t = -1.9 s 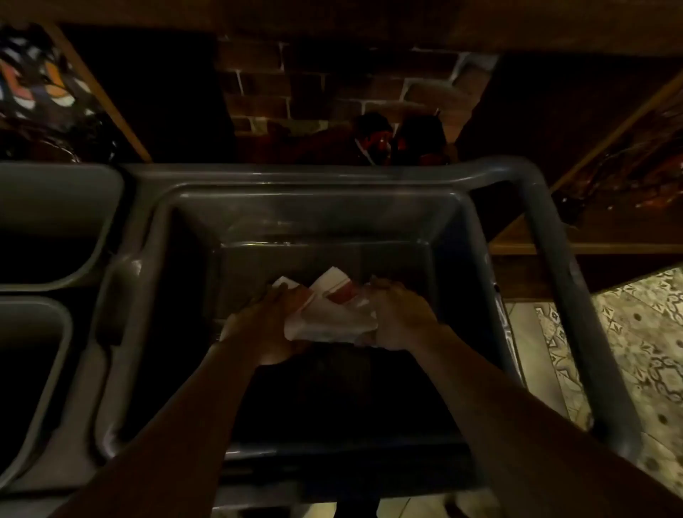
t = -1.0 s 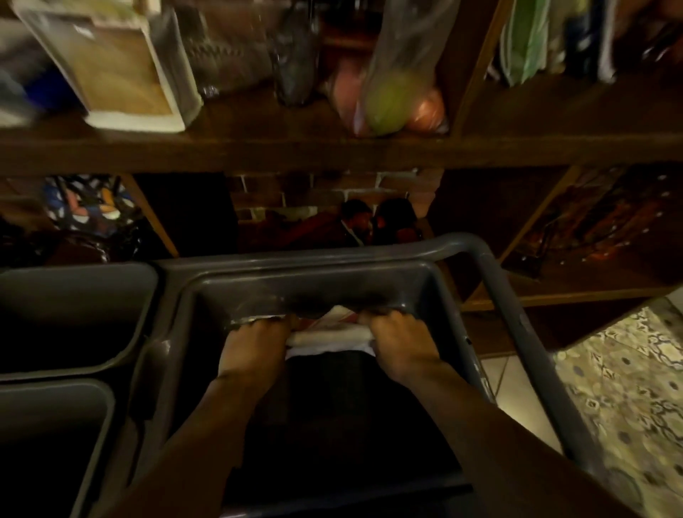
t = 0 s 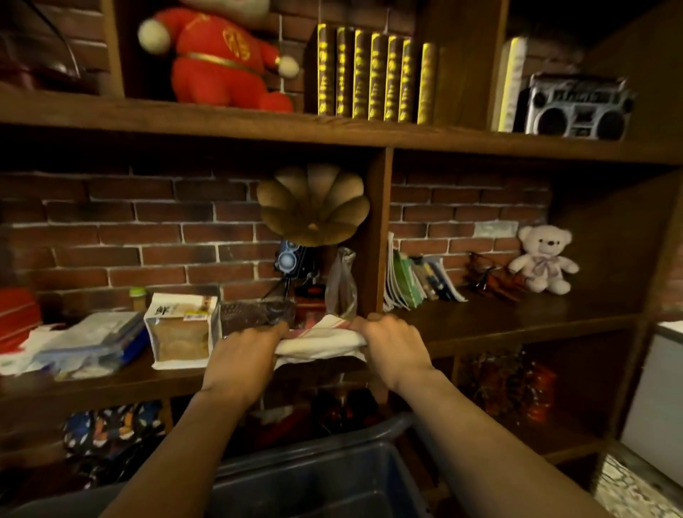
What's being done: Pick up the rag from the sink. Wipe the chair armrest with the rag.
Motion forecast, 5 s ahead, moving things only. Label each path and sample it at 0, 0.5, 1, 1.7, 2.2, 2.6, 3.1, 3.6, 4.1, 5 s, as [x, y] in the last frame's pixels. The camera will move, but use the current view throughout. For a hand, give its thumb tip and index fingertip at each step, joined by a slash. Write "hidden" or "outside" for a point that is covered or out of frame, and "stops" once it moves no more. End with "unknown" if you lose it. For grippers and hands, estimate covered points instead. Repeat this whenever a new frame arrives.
white rag with pink stripes: [321, 342] [408, 319] [652, 381] outside outside outside outside outside outside outside
left hand: [290, 352]/[288, 336] [371, 328]/[377, 307] [582, 371]/[603, 358] outside outside outside outside outside outside outside
right hand: [365, 346]/[349, 323] [454, 325]/[441, 300] outside outside outside outside outside outside outside outside

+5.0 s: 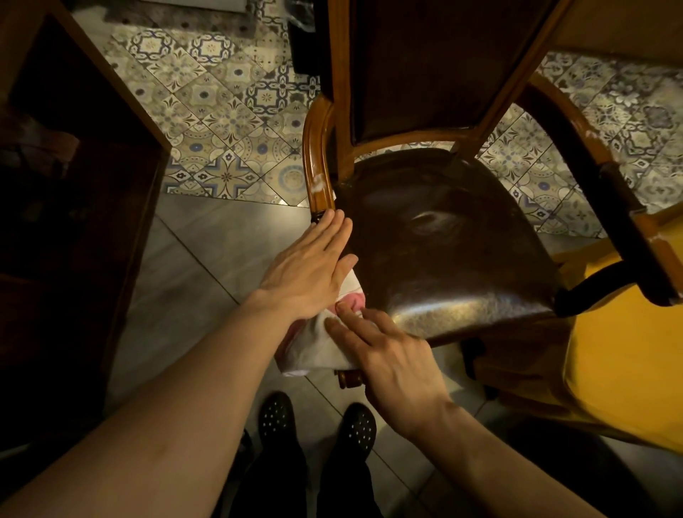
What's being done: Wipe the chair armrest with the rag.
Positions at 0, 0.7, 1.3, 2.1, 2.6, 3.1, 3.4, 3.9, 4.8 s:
white rag with pink stripes: [322, 333] [337, 387] [393, 189] [299, 183] [296, 151] [296, 145] [299, 164] [303, 183] [344, 228]
left hand: [352, 252]/[347, 216] [351, 246]/[349, 214] [338, 249]/[336, 233] [358, 264]/[345, 217] [357, 265]/[342, 216] [355, 264]/[343, 216] [357, 265]/[342, 217] [357, 268]/[337, 222] [318, 241]/[330, 201]
right hand: [359, 372]/[330, 315] [383, 373]/[349, 358] [459, 172]/[439, 155] [353, 223]/[298, 181] [341, 190]/[293, 143] [336, 184]/[294, 140] [337, 206]/[296, 161] [342, 222]/[300, 184] [383, 246]/[354, 207]

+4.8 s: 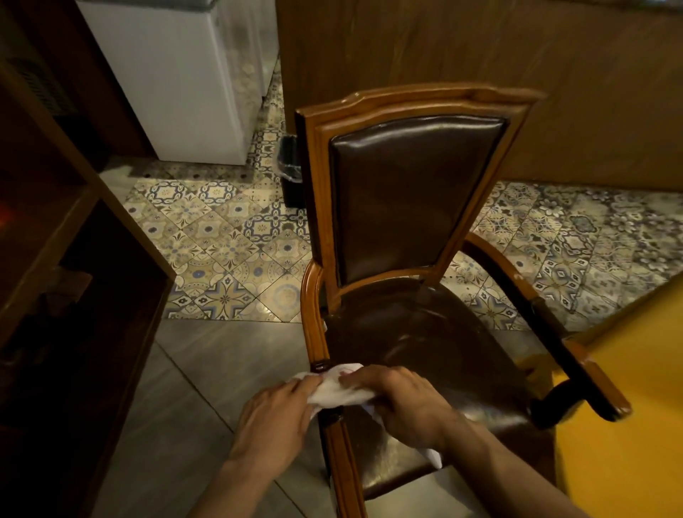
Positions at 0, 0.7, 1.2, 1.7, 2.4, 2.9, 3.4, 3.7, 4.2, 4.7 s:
white rag with pink stripes: [339, 391] [418, 344] [480, 302] [566, 326] [602, 309] [610, 346] [618, 319] [591, 346] [593, 359] [599, 378]
left hand: [320, 403]/[327, 368] [365, 343]/[398, 316] [433, 286]/[477, 250] [521, 305]/[564, 291] [568, 295]/[604, 289] [586, 329]/[621, 331] [574, 313]/[609, 310] [562, 340]/[592, 302] [567, 339]/[587, 311] [574, 343]/[581, 311]
right hand: [371, 405]/[346, 374] [462, 374]/[451, 320] [530, 357]/[530, 277] [561, 377]/[598, 311] [599, 347]/[625, 297] [609, 382]/[629, 335] [603, 355]/[631, 320] [566, 365]/[595, 329] [570, 388]/[601, 353] [592, 420]/[624, 387]

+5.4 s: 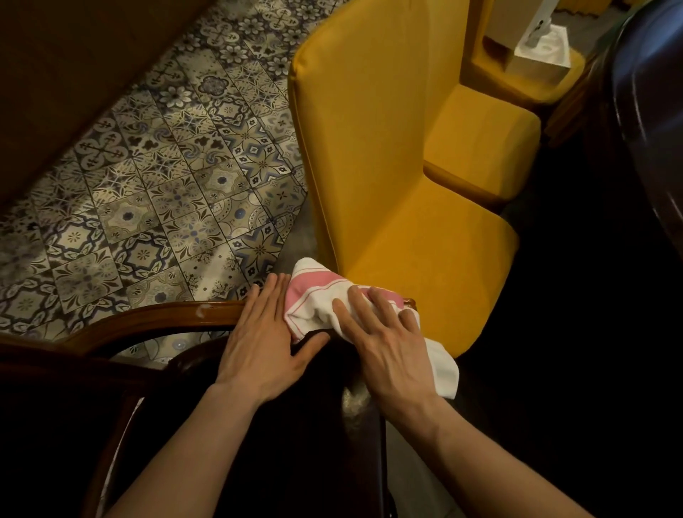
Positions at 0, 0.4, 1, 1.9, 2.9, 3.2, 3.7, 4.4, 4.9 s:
white rag with pink stripes: [347, 310] [345, 306] [335, 308] [167, 327] [225, 322] [231, 322] [230, 322] [202, 401] [200, 343]
left hand: [327, 331]/[290, 271] [332, 336]/[303, 260] [335, 319]/[356, 286] [107, 368]/[144, 307] [224, 362]/[222, 303] [235, 360]/[234, 302] [214, 355]/[230, 302] [141, 432]/[170, 359] [142, 355]/[162, 293]
right hand: [355, 343]/[338, 296] [355, 338]/[337, 294] [347, 326]/[364, 287] [324, 350]/[339, 298] [317, 364]/[340, 298] [309, 373]/[338, 299] [310, 372]/[338, 302] [311, 374]/[341, 297] [136, 451]/[210, 301]

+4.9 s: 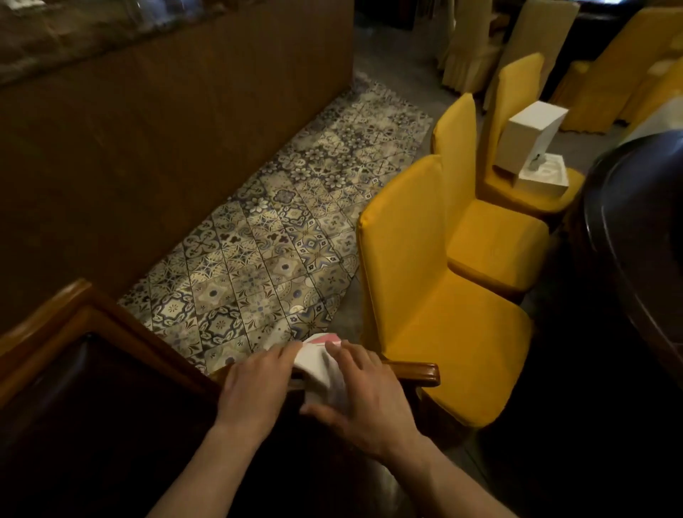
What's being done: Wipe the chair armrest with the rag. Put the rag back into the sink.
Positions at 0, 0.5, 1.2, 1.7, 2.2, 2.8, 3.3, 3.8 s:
white rag with pink stripes: [319, 365] [320, 292] [360, 232] hidden hidden hidden hidden hidden
left hand: [289, 371]/[299, 340] [278, 316]/[308, 278] [280, 258]/[309, 227] unknown
right hand: [301, 405]/[326, 344] [361, 304]/[359, 278] [450, 213]/[437, 179] unknown

